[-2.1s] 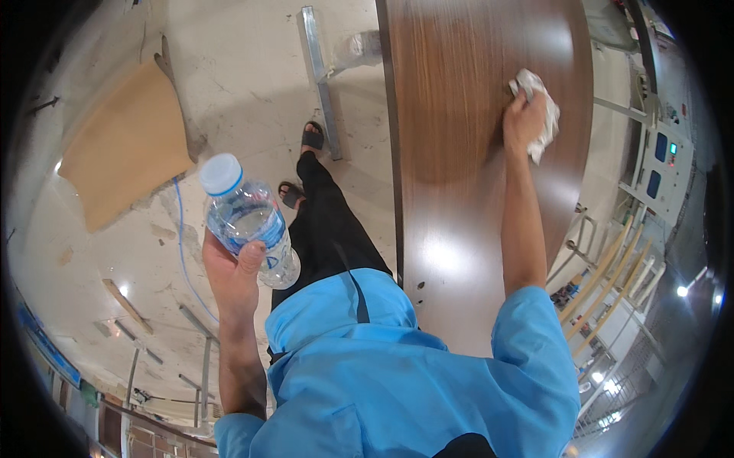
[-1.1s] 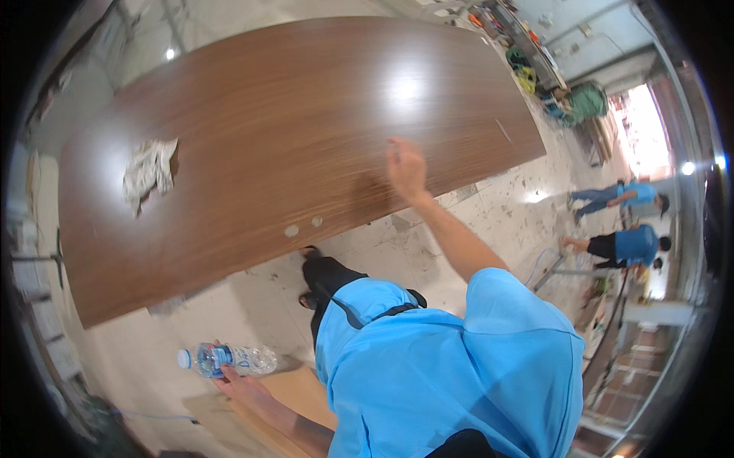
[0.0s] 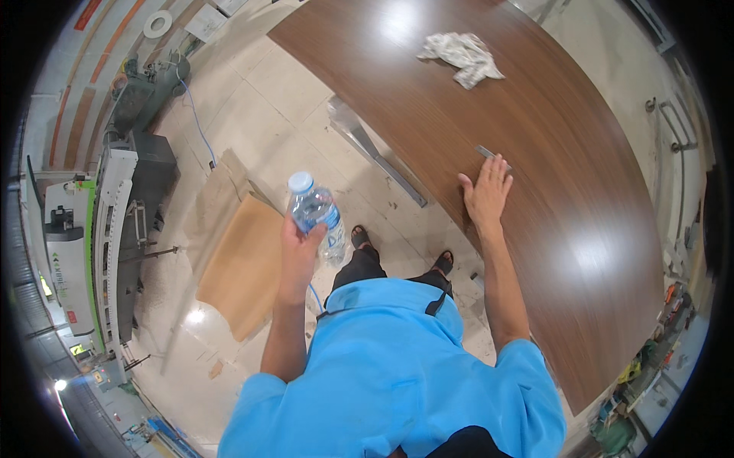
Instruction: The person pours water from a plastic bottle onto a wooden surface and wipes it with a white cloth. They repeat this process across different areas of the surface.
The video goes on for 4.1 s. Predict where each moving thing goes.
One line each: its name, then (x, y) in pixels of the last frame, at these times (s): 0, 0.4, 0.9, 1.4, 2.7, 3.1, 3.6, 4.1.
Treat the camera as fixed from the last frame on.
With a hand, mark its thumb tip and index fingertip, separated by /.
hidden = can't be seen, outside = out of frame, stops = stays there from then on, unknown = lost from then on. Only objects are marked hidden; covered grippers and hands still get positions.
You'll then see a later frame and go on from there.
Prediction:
clear plastic bottle with blue label: (318, 220) (256, 189) (299, 47) (377, 4) (386, 8) stops
small metal scraper blade: (491, 156) (422, 124) (403, 138) (406, 134) (367, 116) (369, 112) (370, 112) (374, 116)
left hand: (327, 222)/(316, 196) (261, 191)/(254, 173) (305, 52)/(308, 38) (380, 9)/outside (386, 36)/(393, 22) stops
right hand: (466, 176)/(497, 159) (405, 151)/(426, 127) (404, 156)/(408, 144) (399, 150)/(409, 147) (362, 129)/(372, 121) stops

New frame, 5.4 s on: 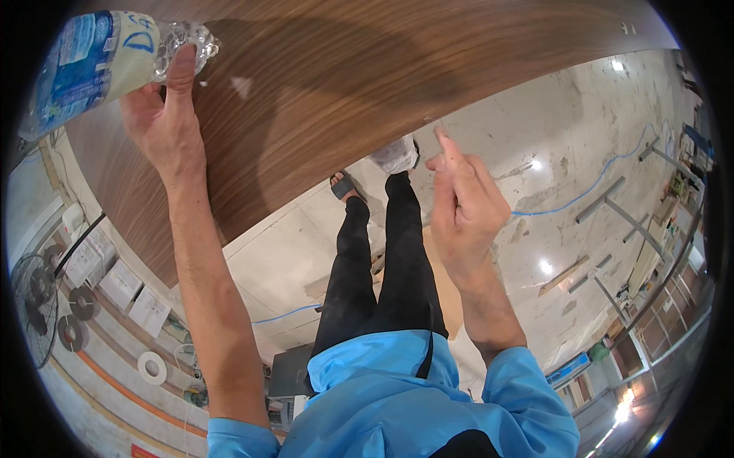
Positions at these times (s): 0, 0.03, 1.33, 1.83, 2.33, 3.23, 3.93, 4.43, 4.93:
small metal scraper blade: (436, 133) (433, 133) (437, 118) (434, 118) (431, 116) (434, 119) (432, 119) (440, 116) (439, 114)
right hand: (442, 165)/(441, 131) (441, 164)/(441, 129) (446, 150)/(438, 117) stops

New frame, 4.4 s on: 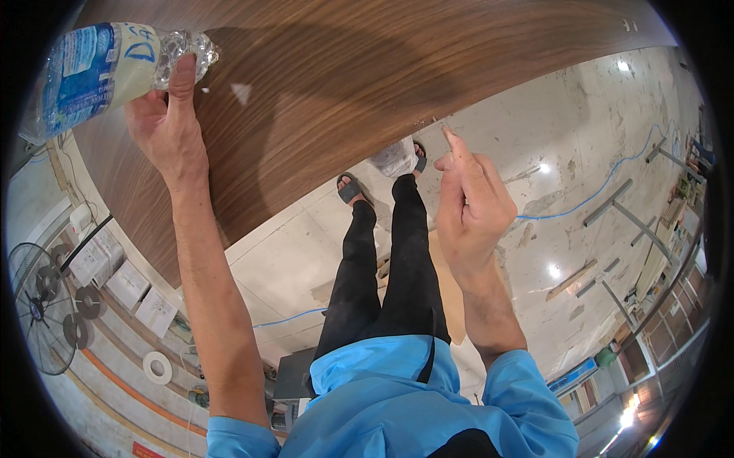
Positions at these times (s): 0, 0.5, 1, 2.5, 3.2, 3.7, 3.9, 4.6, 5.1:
small metal scraper blade: (444, 131) (443, 129) (443, 128) (438, 126) (427, 135) (429, 133) (429, 133) (438, 127) (443, 125)

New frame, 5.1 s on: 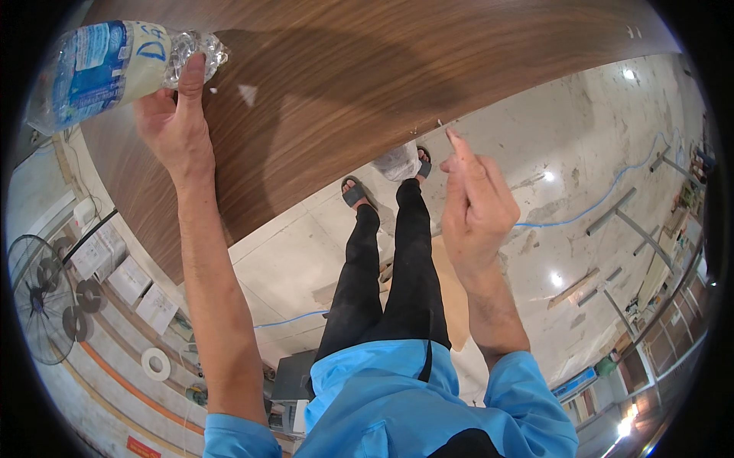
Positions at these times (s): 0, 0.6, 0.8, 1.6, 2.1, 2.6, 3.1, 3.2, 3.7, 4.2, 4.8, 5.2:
small metal scraper blade: (446, 131) (432, 137) (447, 127) (409, 113) (402, 114) (399, 117) (394, 121) (411, 112) (410, 113) (412, 115) (414, 115) (390, 122)
right hand: (449, 169)/(443, 137) (445, 170)/(440, 138) (445, 169)/(441, 137) (423, 155)/(413, 115) (416, 161)/(406, 116) (421, 158)/(410, 112) (420, 158)/(408, 116) (423, 155)/(411, 116) (424, 156)/(412, 119) (423, 158)/(412, 118) (421, 162)/(409, 121) (419, 154)/(412, 111)

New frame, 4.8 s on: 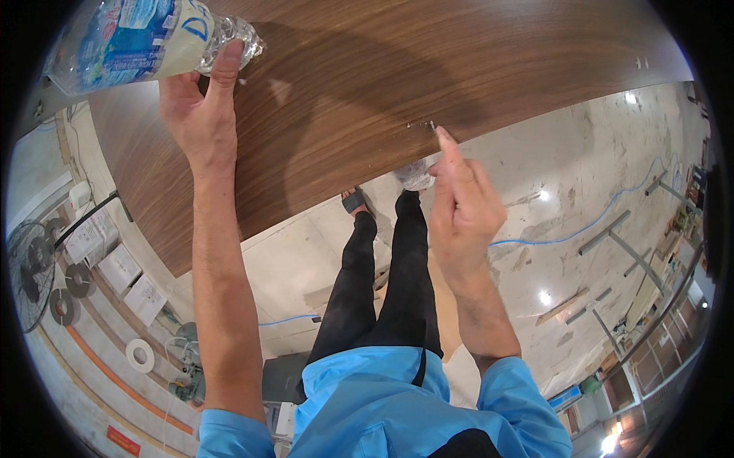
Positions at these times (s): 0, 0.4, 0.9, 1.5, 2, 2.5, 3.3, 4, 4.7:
clear plastic bottle with blue label: (156, 44) (156, 43) (156, 44) (161, 68) (152, 43) stops
small metal scraper blade: (436, 129) (414, 134) (461, 132) (440, 129) (457, 129) (411, 135) (422, 135) (431, 130) (415, 138)
left hand: (237, 47)/(201, 26) (235, 45)/(202, 28) (236, 44)/(204, 29) (205, 73)/(195, 60) (228, 47)/(203, 28) (231, 44)/(204, 28) (233, 45)/(202, 27) (231, 44)/(204, 29) (225, 43)/(204, 30)
right hand: (438, 175)/(432, 135) (437, 166)/(436, 126) (470, 151)/(472, 124) (444, 161)/(448, 126) (456, 163)/(470, 122) (442, 177)/(437, 138) (445, 182)/(439, 144) (441, 183)/(435, 143) (440, 188)/(431, 148)

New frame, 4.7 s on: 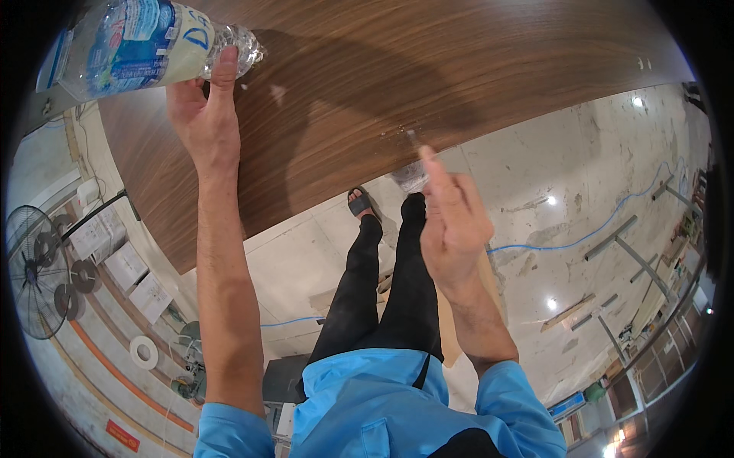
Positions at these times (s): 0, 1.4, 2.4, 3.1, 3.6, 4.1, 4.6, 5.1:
small metal scraper blade: (414, 141) (430, 137) (414, 144) (434, 138) (435, 135) (426, 135) (398, 146) (418, 145)

